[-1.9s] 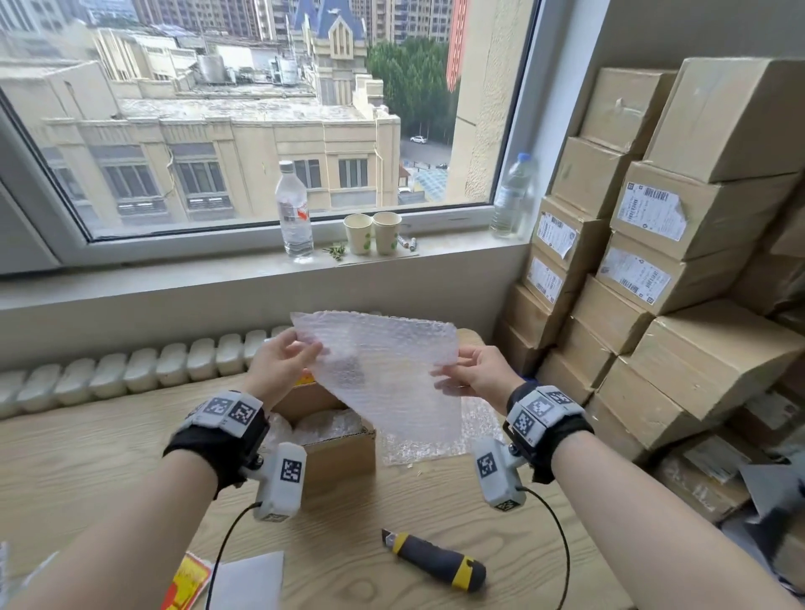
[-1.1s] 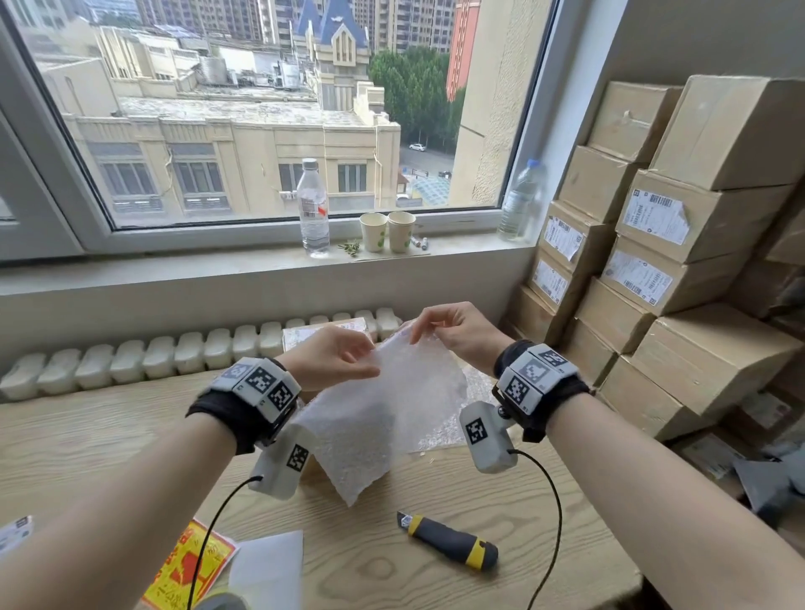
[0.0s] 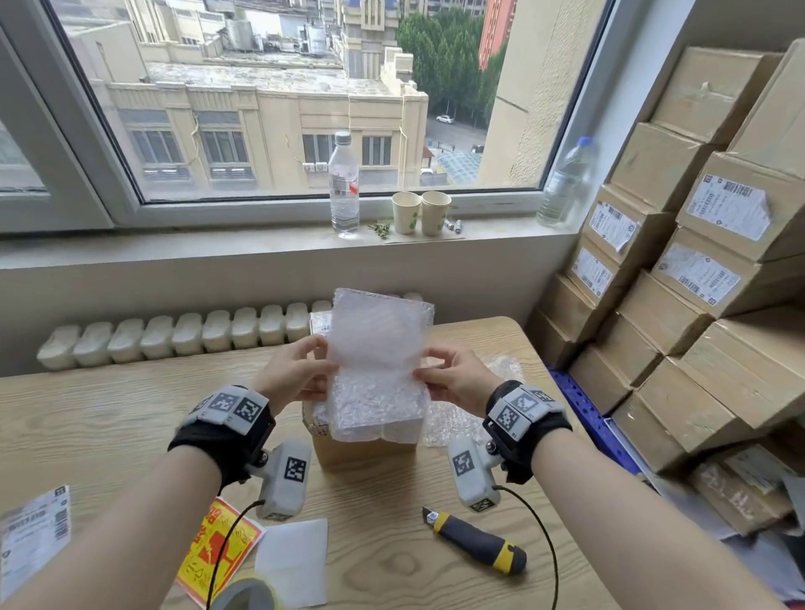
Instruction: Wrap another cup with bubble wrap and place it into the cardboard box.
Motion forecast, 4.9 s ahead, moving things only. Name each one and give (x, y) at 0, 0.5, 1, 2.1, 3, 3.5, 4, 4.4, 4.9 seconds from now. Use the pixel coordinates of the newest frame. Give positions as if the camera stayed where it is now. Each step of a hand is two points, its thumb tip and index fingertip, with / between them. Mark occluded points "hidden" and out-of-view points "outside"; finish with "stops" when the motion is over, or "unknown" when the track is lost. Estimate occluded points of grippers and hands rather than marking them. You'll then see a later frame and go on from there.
white bubble wrap piece: (376, 366) (374, 372) (386, 362) (434, 355) (411, 369) (416, 361) (414, 362) (409, 367) (411, 370)
left hand: (340, 368)/(341, 360) (352, 377)/(337, 363) (343, 368)/(332, 345) (403, 402)/(406, 394) (400, 416)/(382, 392) (403, 418)/(407, 411) (403, 428)/(407, 430) (350, 421)/(330, 394) (350, 417)/(337, 418)
right hand: (414, 375)/(407, 361) (399, 369)/(393, 362) (425, 381)/(412, 381) (426, 382)/(417, 359) (406, 406)/(404, 396) (415, 408)/(419, 410) (413, 404)/(413, 400) (402, 404)/(395, 385) (403, 406)/(413, 425)

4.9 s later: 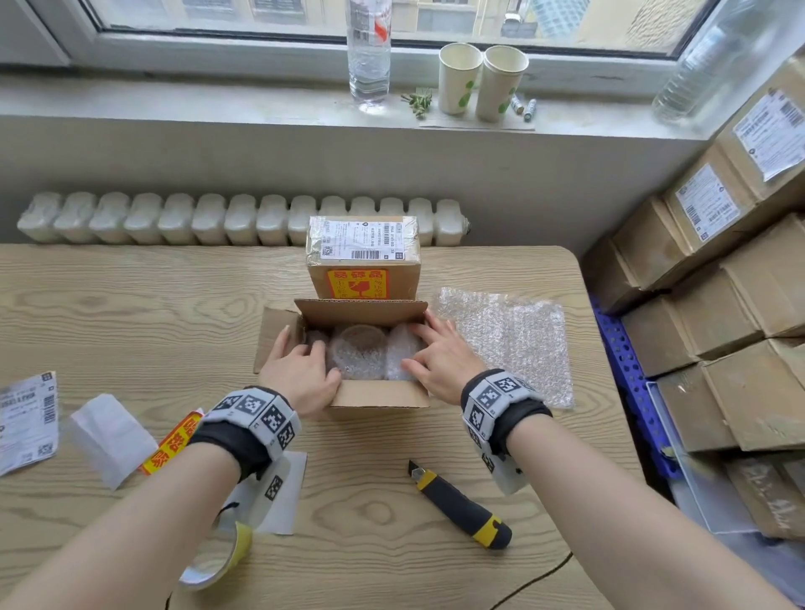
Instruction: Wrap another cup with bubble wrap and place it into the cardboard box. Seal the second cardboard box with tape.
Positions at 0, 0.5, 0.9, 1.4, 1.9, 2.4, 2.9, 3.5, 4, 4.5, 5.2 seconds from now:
white bubble wrap piece: (401, 350) (371, 376) (371, 376) (371, 376) hidden hidden hidden hidden hidden hidden hidden
plain small cardboard box: (358, 358) (358, 357) (350, 363) (320, 376) (314, 384) (306, 384) (318, 376) (310, 370) (310, 380) (311, 381) (330, 370)
yellow tape roll: (214, 553) (214, 553) (214, 553) (214, 553) (214, 553) (214, 553) (214, 553) (214, 553) (214, 553) (220, 543) (262, 406)
left hand: (336, 360)/(324, 355) (312, 358)/(300, 327) (278, 361)/(272, 336) (284, 381)/(281, 370) (280, 392)/(275, 376) (284, 383)/(272, 382) (292, 373)/(305, 347) (299, 390)/(303, 348) (225, 478)/(245, 468) (229, 573)/(253, 505) (286, 393)/(287, 359)
right hand: (402, 358)/(411, 378) (432, 336)/(412, 326) (444, 333)/(410, 318) (397, 350)/(372, 311) (370, 369)/(373, 316) (364, 367)/(370, 335) (364, 373)/(368, 354) (328, 392)/(322, 356) (341, 387)/(323, 351) (349, 393)/(324, 351) (338, 387)/(320, 362)

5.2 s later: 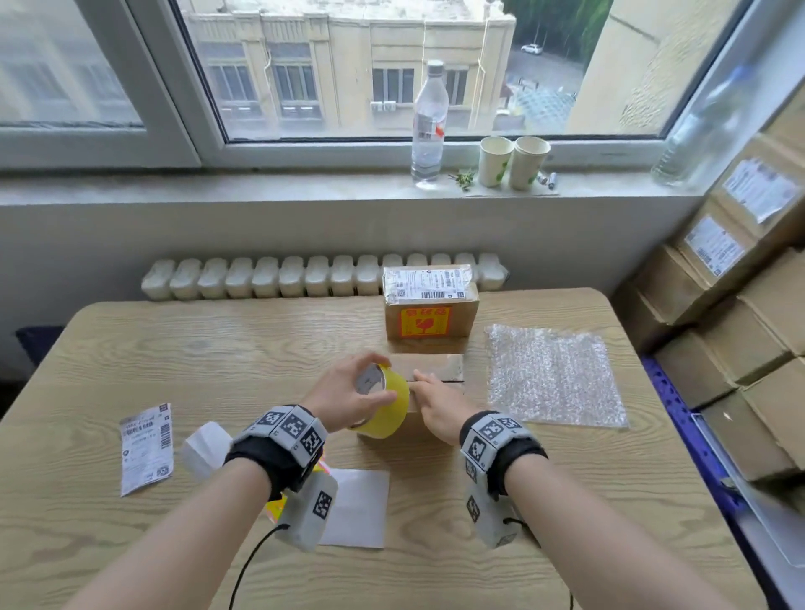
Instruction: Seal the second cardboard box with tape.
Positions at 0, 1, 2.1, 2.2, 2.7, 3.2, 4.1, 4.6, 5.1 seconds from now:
plain small cardboard box: (421, 381) (416, 403) stops
yellow tape roll: (382, 401) (399, 380) (399, 375) (400, 376) (402, 378) (404, 379) (412, 366) (417, 363) (423, 370)
left hand: (398, 392)/(394, 366) (418, 358)/(412, 349) (412, 349)/(417, 346) (411, 353)/(418, 348) (414, 353)/(420, 354) (417, 351)/(418, 354) (402, 390)/(396, 352) (388, 375)/(394, 343) (399, 376)/(401, 335)
right hand: (425, 399)/(404, 381) (415, 354)/(411, 355) (413, 356)/(413, 355) (417, 356)/(417, 354) (424, 357)/(418, 357) (420, 355)/(420, 357) (444, 360)/(444, 366) (456, 357)/(457, 364) (459, 369)/(459, 375)

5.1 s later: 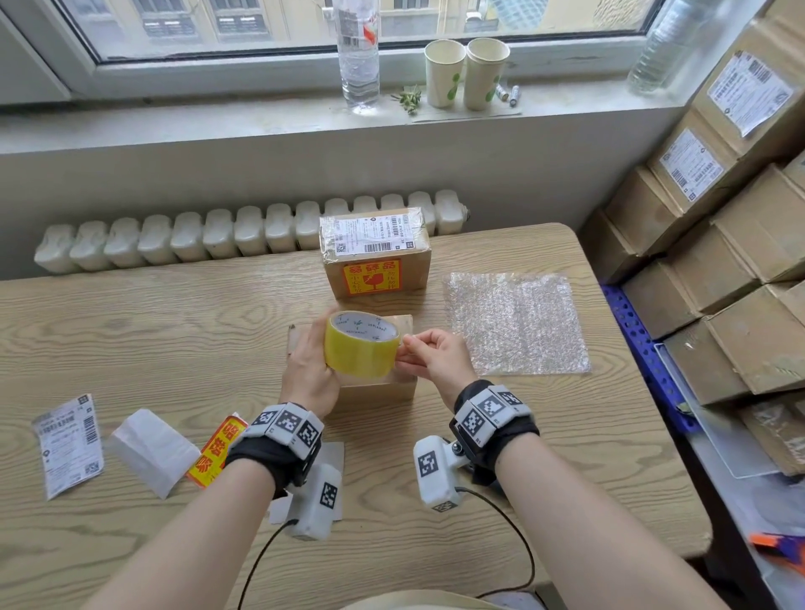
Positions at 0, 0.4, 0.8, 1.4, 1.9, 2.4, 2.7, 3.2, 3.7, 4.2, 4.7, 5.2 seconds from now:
plain small cardboard box: (360, 380) (360, 380) (360, 380) (360, 380) (360, 380) (357, 374) (357, 375) (351, 359) (351, 357) (344, 356) (342, 356) (350, 360)
yellow tape roll: (362, 343) (344, 335) (352, 336) (353, 338) (353, 338) (358, 335) (359, 337) (276, 345) (277, 343) (264, 355) (265, 353) (270, 350)
left hand: (338, 350)/(337, 303) (323, 333)/(314, 312) (335, 341)/(324, 312) (333, 343)/(330, 315) (329, 352)/(328, 314) (337, 344)/(337, 314) (356, 361)/(343, 331) (307, 328)/(285, 335) (307, 314)/(292, 332) (294, 327)/(266, 340) (293, 330)/(264, 343) (282, 334)/(278, 335)
right hand: (405, 337)/(405, 344) (432, 332)/(429, 337) (433, 339)/(431, 344) (417, 341)/(418, 360) (421, 345)/(422, 307) (377, 394)/(396, 307) (378, 392)/(394, 310) (378, 391)/(393, 310) (356, 391)/(368, 306) (357, 393)/(369, 312) (326, 400)/(338, 313) (342, 402)/(336, 318)

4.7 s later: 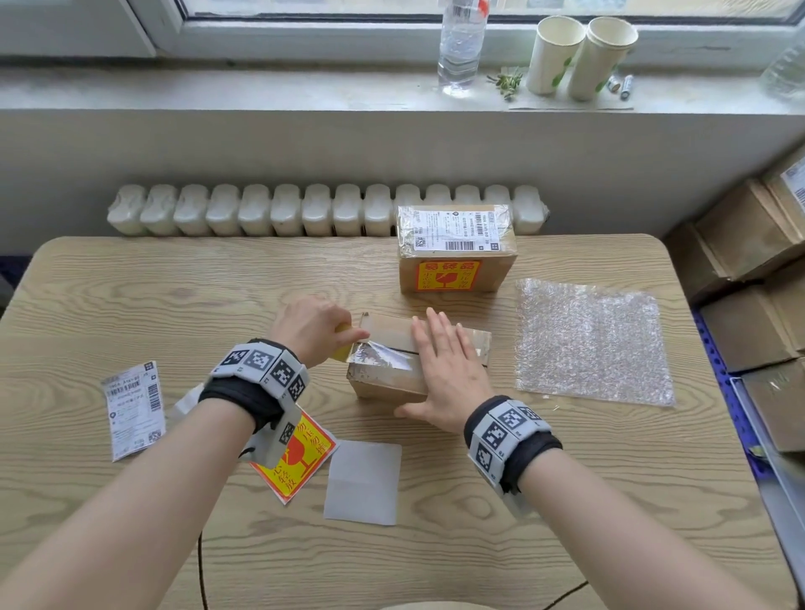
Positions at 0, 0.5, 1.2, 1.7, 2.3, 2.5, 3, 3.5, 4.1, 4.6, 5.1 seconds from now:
plain small cardboard box: (413, 360) (420, 364) (429, 363) (454, 369) (478, 372) stops
yellow tape roll: (337, 348) (341, 346) (343, 354) (375, 363) (367, 375) (356, 374) stops
black and yellow utility knife: (545, 501) (545, 501) (545, 501) (545, 501) hidden hidden hidden (541, 491) (462, 485) (391, 441) (389, 448)
left hand: (368, 328)/(336, 337) (357, 331)/(349, 330) (362, 339)/(353, 339) (393, 350)/(380, 357) (382, 366)/(382, 362) (376, 366)/(371, 359) (379, 372)/(377, 359) (380, 373)/(381, 358) (379, 370)/(378, 361) (382, 348)/(376, 350) (378, 347)/(373, 349)
right hand: (394, 405)/(415, 314) (408, 408)/(412, 319) (384, 408)/(371, 336) (470, 409)/(488, 330) (414, 413)/(420, 349) (420, 412)/(422, 347) (503, 445)/(508, 411) (543, 497)/(546, 473) (450, 489)/(454, 458) (387, 400)/(394, 401) (386, 407)/(395, 417)

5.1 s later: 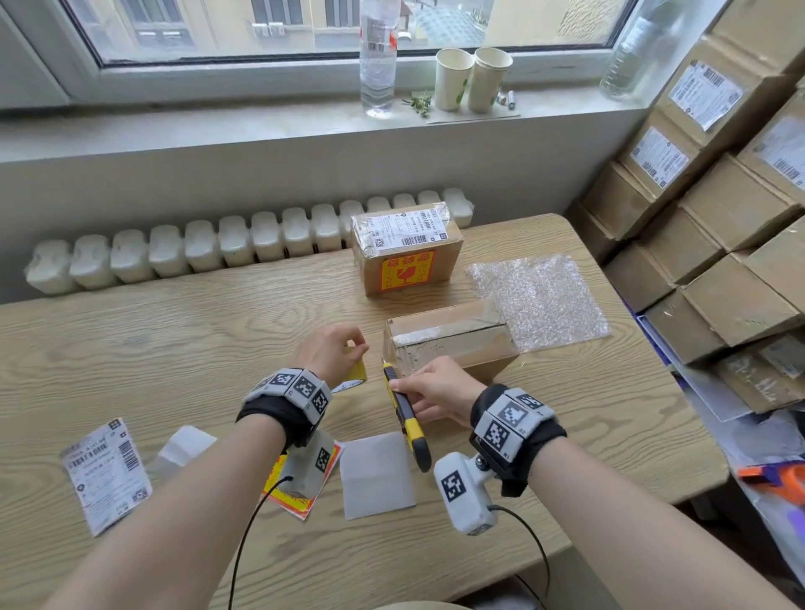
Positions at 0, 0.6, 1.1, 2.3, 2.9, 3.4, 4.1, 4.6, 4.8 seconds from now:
plain small cardboard box: (450, 340) (450, 340) (451, 343) (438, 337) (422, 332) stops
yellow tape roll: (347, 374) (334, 388) (324, 401) (337, 401) (364, 402) (386, 396) (401, 416) (392, 402) (392, 403)
black and yellow utility knife: (406, 415) (426, 427) hidden (458, 449) stops
left hand: (366, 339)/(361, 343) (349, 350)/(346, 355) (335, 363)/(331, 368) (352, 363)/(349, 369) (376, 378)/(390, 376) (402, 373)/(412, 368) (414, 385)/(392, 409) (413, 363)/(386, 392) (411, 366)/(380, 388)
right hand: (391, 386)/(398, 396) (435, 433)/(436, 418) (401, 401)/(401, 373) (413, 386)/(414, 329) (481, 374)/(418, 347) (410, 361)/(414, 370) (475, 351)/(477, 363) (487, 339)/(491, 354) (485, 343)/(489, 357)

